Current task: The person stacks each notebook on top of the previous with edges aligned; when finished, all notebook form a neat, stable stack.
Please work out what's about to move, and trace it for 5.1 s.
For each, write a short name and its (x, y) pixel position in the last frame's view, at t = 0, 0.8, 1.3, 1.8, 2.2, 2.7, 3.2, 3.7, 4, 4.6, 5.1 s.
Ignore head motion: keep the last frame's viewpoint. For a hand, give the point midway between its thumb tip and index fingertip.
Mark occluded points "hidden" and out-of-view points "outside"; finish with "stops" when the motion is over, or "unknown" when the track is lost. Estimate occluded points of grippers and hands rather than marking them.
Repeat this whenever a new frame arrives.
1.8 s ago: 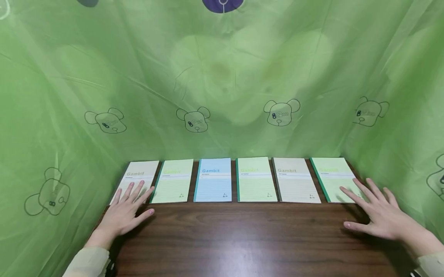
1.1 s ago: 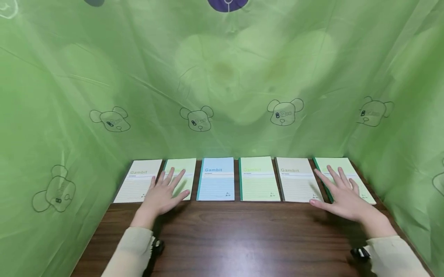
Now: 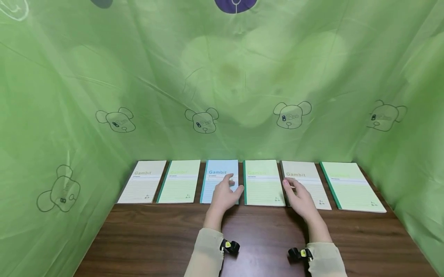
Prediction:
light green notebook: (264, 182) (264, 182) (263, 180) (258, 177) (243, 175) (226, 175) (219, 177) (221, 180) stops
left hand: (236, 180) (250, 186) (246, 187) (240, 184) (224, 181) (206, 182) (199, 185) (201, 189) (201, 188) (202, 188) (205, 183)
right hand: (286, 180) (276, 188) (282, 186) (274, 186) (258, 186) (239, 184) (232, 186) (234, 189) (234, 190) (236, 189) (247, 189)

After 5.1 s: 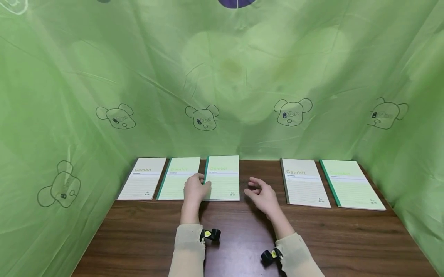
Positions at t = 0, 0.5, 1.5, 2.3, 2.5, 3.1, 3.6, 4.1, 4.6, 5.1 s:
beige notebook: (305, 182) (305, 182) (305, 182) (301, 183) (300, 183) (297, 183) (291, 180) (275, 174) (248, 172) (232, 169)
left hand: (205, 180) (239, 177) (285, 188) (286, 189) (282, 188) (279, 190) (273, 188) (256, 182) (227, 180) (212, 178)
right hand: (247, 186) (284, 181) (330, 189) (324, 191) (320, 190) (315, 192) (308, 190) (292, 186) (264, 183) (248, 180)

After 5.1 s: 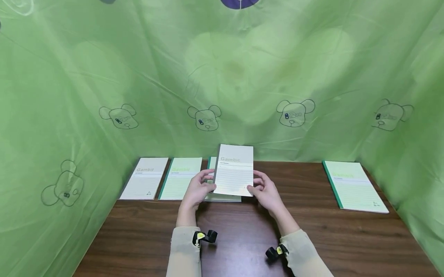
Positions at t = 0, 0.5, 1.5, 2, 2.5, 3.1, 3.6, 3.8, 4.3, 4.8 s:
beige notebook: (234, 169) (224, 172) (223, 177) stops
left hand: (214, 179) (204, 181) (202, 186) (203, 187) (203, 185) (219, 175) (260, 178) (273, 177) (317, 187) (326, 193)
right hand: (249, 180) (239, 181) (237, 186) (238, 188) (238, 187) (259, 184) (298, 190) (315, 193) (369, 191) (376, 189)

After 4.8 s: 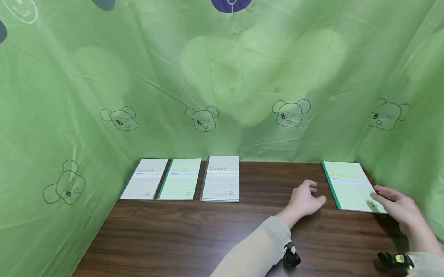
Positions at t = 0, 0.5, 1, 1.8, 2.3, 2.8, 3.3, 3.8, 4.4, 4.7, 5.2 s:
light green notebook: (352, 185) (345, 188) (335, 193) (316, 190) (314, 191) (301, 187) (274, 184) (245, 175) (223, 172) (221, 173) (220, 177)
left hand: (323, 193) (326, 202) (315, 201) (296, 196) (294, 198) (281, 196) (254, 191) (225, 184) (204, 182) (202, 183) (202, 187)
right hand: (374, 189) (371, 194) (362, 199) (336, 200) (334, 203) (321, 199) (292, 194) (263, 184) (240, 179) (237, 180) (236, 184)

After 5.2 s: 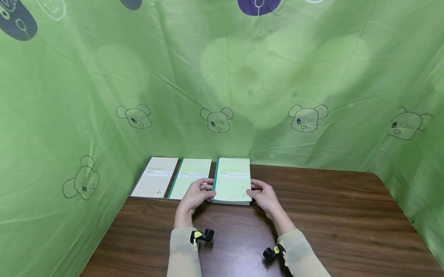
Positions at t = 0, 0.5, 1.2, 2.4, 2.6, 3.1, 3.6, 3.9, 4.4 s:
left hand: (214, 188) (214, 186) (213, 188) (212, 184) (207, 180) (178, 179) (168, 184) (171, 185) (171, 184)
right hand: (248, 187) (247, 188) (247, 188) (245, 185) (234, 183) (208, 182) (203, 185) (204, 188) (203, 189)

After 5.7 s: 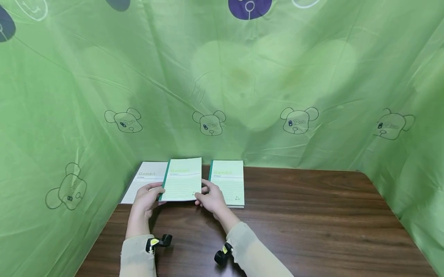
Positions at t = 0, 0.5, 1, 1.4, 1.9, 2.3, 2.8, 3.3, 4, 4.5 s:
light green notebook: (182, 179) (190, 175) (202, 174) (215, 174) (226, 176) (226, 179) stops
left hand: (161, 188) (168, 186) (181, 184) (194, 184) (206, 186) (206, 187) stops
right hand: (197, 188) (204, 186) (217, 186) (231, 186) (241, 189) (241, 191) stops

